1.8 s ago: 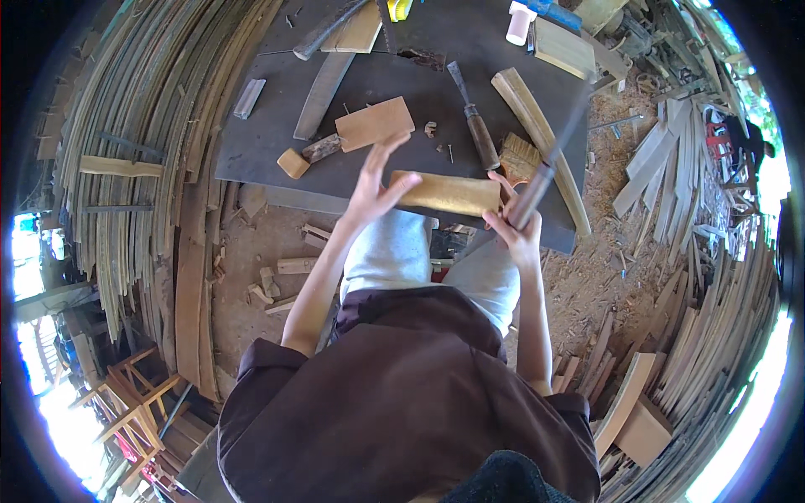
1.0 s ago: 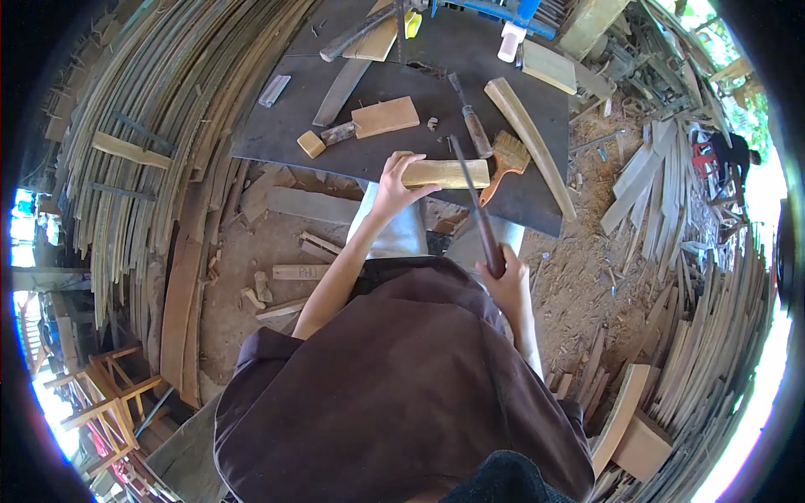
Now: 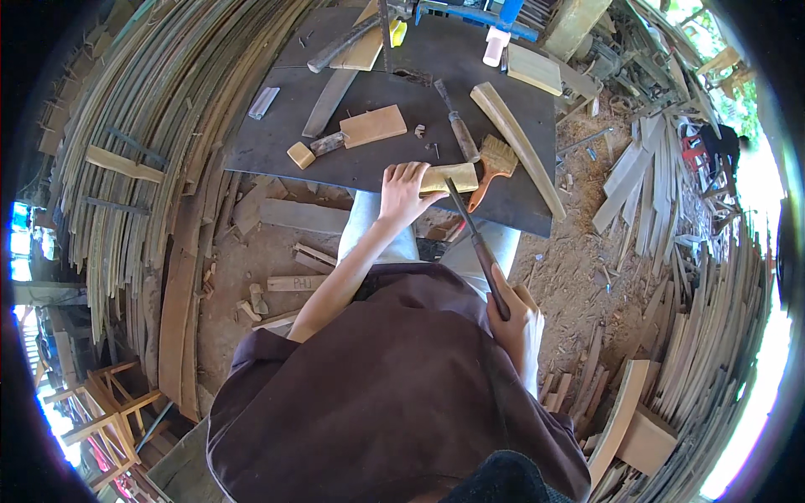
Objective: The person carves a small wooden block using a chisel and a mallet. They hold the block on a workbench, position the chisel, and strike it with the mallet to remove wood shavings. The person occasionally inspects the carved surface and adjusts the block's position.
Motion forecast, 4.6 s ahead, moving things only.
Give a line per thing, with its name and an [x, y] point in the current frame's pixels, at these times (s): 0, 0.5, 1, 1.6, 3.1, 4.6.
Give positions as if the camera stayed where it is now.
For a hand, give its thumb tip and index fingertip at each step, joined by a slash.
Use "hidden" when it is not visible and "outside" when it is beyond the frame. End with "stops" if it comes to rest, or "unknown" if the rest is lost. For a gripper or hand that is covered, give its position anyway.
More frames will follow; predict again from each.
long pale wooden block: [440, 179] [440, 171] [440, 173] [439, 174] [416, 168] [417, 171]
long narrow chisel with dark handle: [479, 245] [480, 243] [525, 215] [512, 163] [529, 156] [529, 156]
wide flat chisel with wooden handle: [455, 121] [455, 121] [455, 121] [455, 121] [513, 206] [511, 197]
left hand: [444, 194]/[426, 165] [446, 188]/[424, 164] [443, 188]/[423, 160] [439, 191]/[423, 161] [416, 180]/[413, 154] [409, 182]/[395, 169]
right hand: [492, 299]/[498, 264] [496, 298]/[502, 266] [528, 259]/[540, 237] [519, 198]/[527, 178] [523, 226]/[526, 213] [504, 199]/[518, 188]

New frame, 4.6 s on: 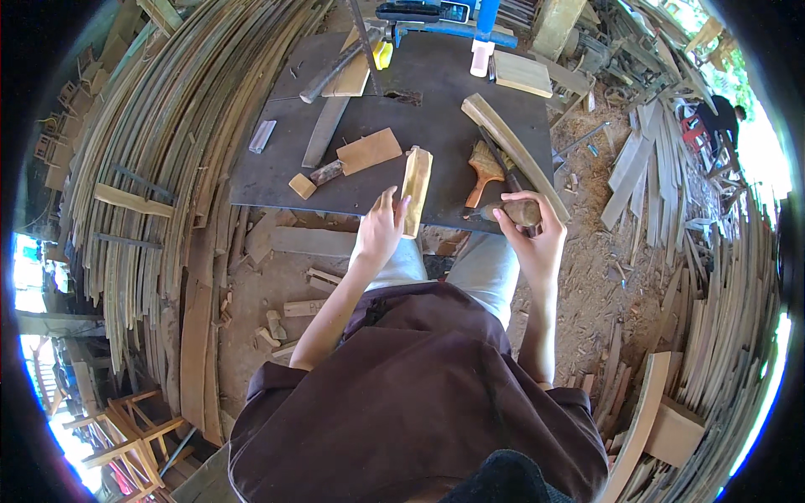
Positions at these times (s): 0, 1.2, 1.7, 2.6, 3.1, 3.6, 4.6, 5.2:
wide flat chisel with wooden handle: [503, 211] [528, 219] [505, 199] [485, 179] [526, 182] [496, 181] [495, 188] [514, 267]
left hand: [409, 203]/[394, 191] [443, 187]/[433, 185] [420, 179]/[414, 188] [436, 222]/[422, 186] [433, 221]/[421, 188] [434, 222]/[421, 189] [435, 222]/[421, 185] [399, 204]/[371, 188]
right hand: [499, 212]/[512, 200] [508, 211]/[520, 203] [482, 179]/[489, 188] [453, 165]/[465, 170] [500, 157]/[510, 165] [470, 162]/[479, 170] [474, 173]/[483, 177] [520, 265]/[528, 268]

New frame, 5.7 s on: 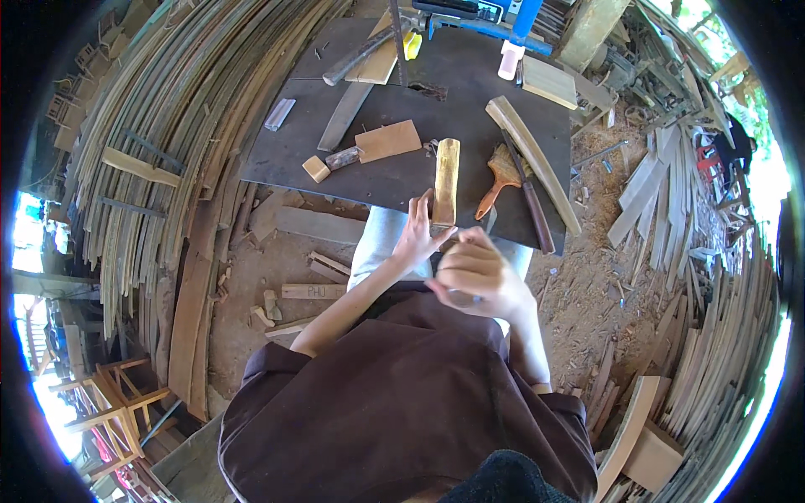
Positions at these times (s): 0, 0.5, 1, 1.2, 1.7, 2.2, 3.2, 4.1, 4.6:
wide flat chisel with wooden handle: [470, 251] [441, 244] [450, 261] [455, 262] [449, 268] [450, 268] [457, 235] [453, 223] [448, 217]
left hand: [453, 230]/[428, 190] [455, 271]/[456, 251] [467, 277]/[471, 257] [448, 251]/[453, 200] [466, 222]/[427, 171] [456, 215]/[429, 181] stops
right hand: [433, 287]/[447, 288] [418, 313]/[409, 307] [431, 317]/[434, 315] [434, 320]/[439, 319] [432, 335]/[435, 328] [432, 332]/[440, 329] [445, 291]/[455, 287] [438, 263]/[444, 263] [440, 266]/[437, 262]

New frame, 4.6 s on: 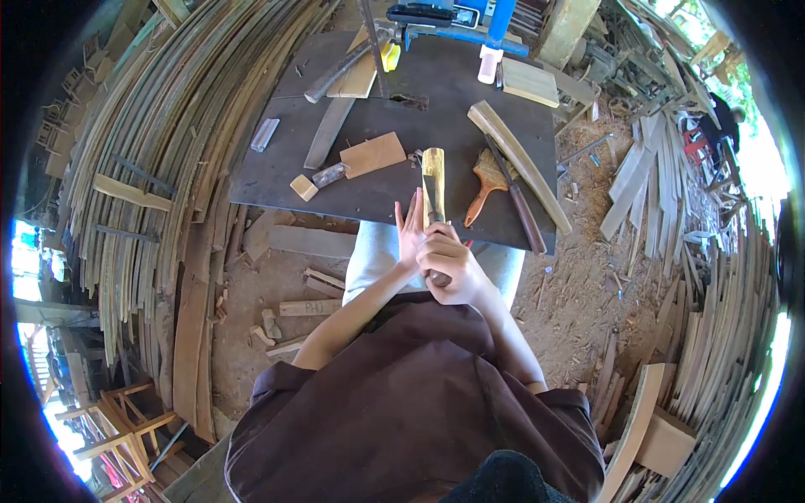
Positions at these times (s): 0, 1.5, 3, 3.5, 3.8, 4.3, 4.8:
long pale wooden block: [434, 186] [433, 191] [424, 184] [259, 170] [266, 182] stops
wide flat chisel with wooden handle: [436, 226] [454, 228] [465, 238] [461, 250] [459, 254] [464, 256] [465, 255]
left hand: [444, 225]/[421, 193] [446, 227]/[422, 192] [436, 213]/[418, 193] [280, 183]/[268, 180] [285, 197]/[261, 189] [289, 194]/[257, 183] [313, 195]/[298, 173]
right hand: [432, 274]/[428, 272] [454, 257]/[461, 224] [464, 265]/[473, 233] [464, 281]/[469, 251] [464, 284]/[468, 253] [468, 287]/[475, 255] [470, 288]/[477, 257]

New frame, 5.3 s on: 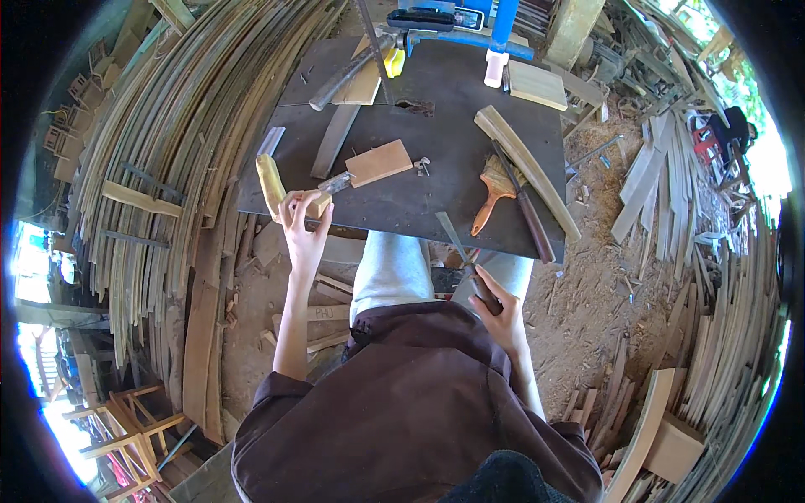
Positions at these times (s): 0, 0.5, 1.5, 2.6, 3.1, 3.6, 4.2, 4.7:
small wooden cube: [317, 204] [401, 206] [426, 216] [438, 215] stops
left hand: [328, 209]/[318, 192] [410, 222]/[405, 207] [433, 227]/[421, 210] [439, 228]/[428, 201] [434, 228]/[432, 195] [435, 228]/[425, 200] stops
right hand: [473, 300]/[480, 267] [474, 300]/[480, 268] [479, 296]/[487, 265] [482, 295]/[492, 265] [481, 295]/[492, 264] [472, 300]/[476, 269] [465, 288]/[467, 255] [468, 291]/[468, 258]

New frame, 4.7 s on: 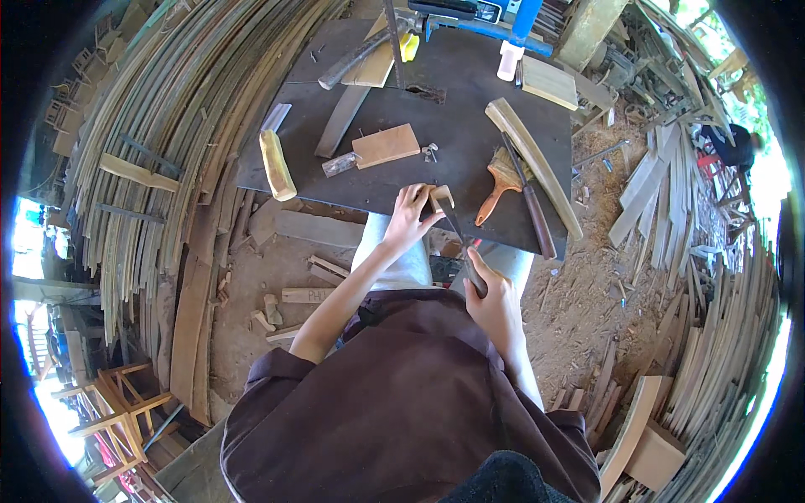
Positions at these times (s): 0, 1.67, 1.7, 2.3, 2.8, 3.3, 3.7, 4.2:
wide flat chisel with wooden handle: [467, 251] [465, 261] [465, 260] [462, 249] [461, 251] [448, 252] [423, 247] [432, 258]
left hand: [441, 216]/[430, 188] [436, 216]/[428, 193] [436, 216]/[428, 192] [438, 216]/[430, 193] [434, 213]/[428, 186] [458, 271]/[474, 235] [459, 254]/[437, 250] [453, 260]/[440, 260]
right hand: [469, 281]/[471, 248] [470, 294]/[475, 260] [471, 296]/[475, 262] [464, 276]/[469, 244] [460, 277]/[465, 244] [453, 274]/[460, 256] [452, 218]/[467, 180] [437, 208]/[443, 185]

